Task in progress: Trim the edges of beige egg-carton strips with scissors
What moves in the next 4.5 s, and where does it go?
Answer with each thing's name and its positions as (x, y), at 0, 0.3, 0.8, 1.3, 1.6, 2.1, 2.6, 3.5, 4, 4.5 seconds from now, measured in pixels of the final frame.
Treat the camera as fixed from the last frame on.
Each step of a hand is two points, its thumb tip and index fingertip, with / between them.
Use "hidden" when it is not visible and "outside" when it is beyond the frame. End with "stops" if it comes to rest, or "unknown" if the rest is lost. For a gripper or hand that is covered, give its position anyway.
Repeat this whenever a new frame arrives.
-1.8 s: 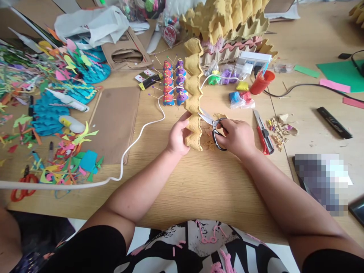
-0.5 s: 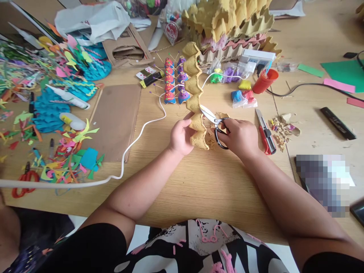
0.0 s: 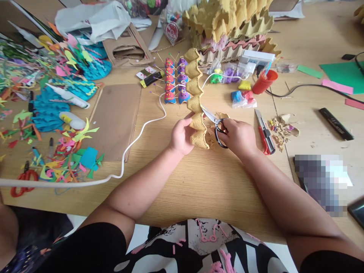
left hand: (191, 118)/(197, 105) (190, 116)/(198, 107) (193, 118)/(198, 106) (197, 120)/(200, 104) (195, 119)/(200, 106) (196, 119)/(201, 107) (195, 119)/(200, 105) (199, 121)/(204, 107) (199, 120)/(202, 109) (195, 117)/(202, 109)
right hand: (215, 129)/(222, 131) (216, 129)/(222, 131) (217, 127)/(222, 128) (216, 125)/(225, 130) (215, 124)/(225, 131) (216, 124)/(224, 127) (218, 124)/(224, 125) (218, 122)/(228, 128) (216, 123)/(228, 130) (216, 124)/(224, 126)

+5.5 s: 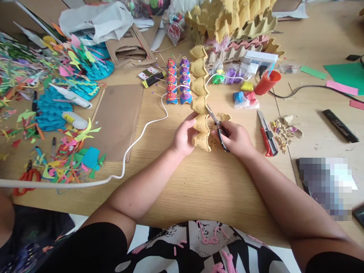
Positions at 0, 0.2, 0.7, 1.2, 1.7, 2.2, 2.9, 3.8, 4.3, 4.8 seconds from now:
beige egg-carton strip: (200, 98) (200, 97) (201, 98) (197, 103) (195, 104) (193, 106) (191, 105) (192, 105) (193, 106) (196, 106)
left hand: (195, 118)/(199, 104) (194, 119)/(198, 103) (197, 121)/(203, 106) (186, 107)/(198, 105) stops
right hand: (210, 130)/(224, 134) (215, 130)/(223, 131) (215, 130)/(224, 132) (213, 133)/(225, 136) (215, 134)/(222, 135) (216, 134)/(224, 135) (219, 134)/(223, 134) (215, 130)/(223, 133) stops

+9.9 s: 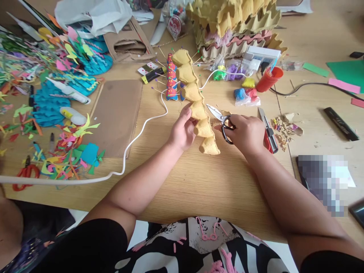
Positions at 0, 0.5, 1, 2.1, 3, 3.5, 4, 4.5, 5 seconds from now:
beige egg-carton strip: (196, 102) (196, 100) (196, 99) (194, 98) (194, 98) (196, 102) (196, 108) stops
black-handled scissors: (222, 120) (223, 122) (217, 124) (212, 129) (217, 127) (213, 127) (219, 127) stops
right hand: (218, 121)/(231, 129) (212, 125)/(227, 130) (210, 130)/(227, 134) (206, 133)/(220, 141) (205, 129)/(222, 140) (205, 131)/(218, 139) (211, 130)/(226, 136) stops

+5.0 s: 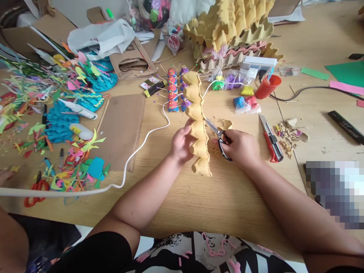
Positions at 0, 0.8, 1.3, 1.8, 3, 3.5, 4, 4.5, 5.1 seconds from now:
left hand: (191, 124)/(195, 121) (191, 125)/(196, 120) (189, 124)/(197, 118) (188, 123)/(195, 122) (190, 128)/(197, 121) (190, 125)/(198, 117) (189, 124)/(197, 115) stops
right hand: (214, 138)/(228, 144) (215, 138)/(226, 142) (215, 136)/(228, 143) (214, 137)/(226, 143) (219, 132)/(229, 139) stops

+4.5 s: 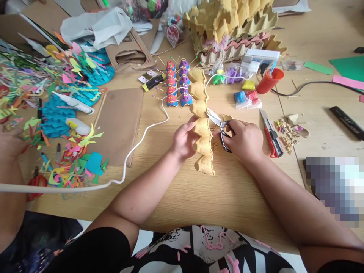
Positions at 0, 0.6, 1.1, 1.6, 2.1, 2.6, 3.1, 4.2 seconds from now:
left hand: (191, 120)/(198, 110) (193, 122)/(199, 109) (195, 120)/(199, 107) (192, 119)/(199, 107) (188, 119)/(194, 104) (189, 119)/(198, 111) stops
right hand: (218, 128)/(227, 133) (217, 128)/(229, 136) (212, 130)/(229, 138) (209, 134)/(228, 141) (213, 130)/(229, 137) (214, 130)/(229, 137) (213, 130)/(229, 138) (214, 130)/(226, 136)

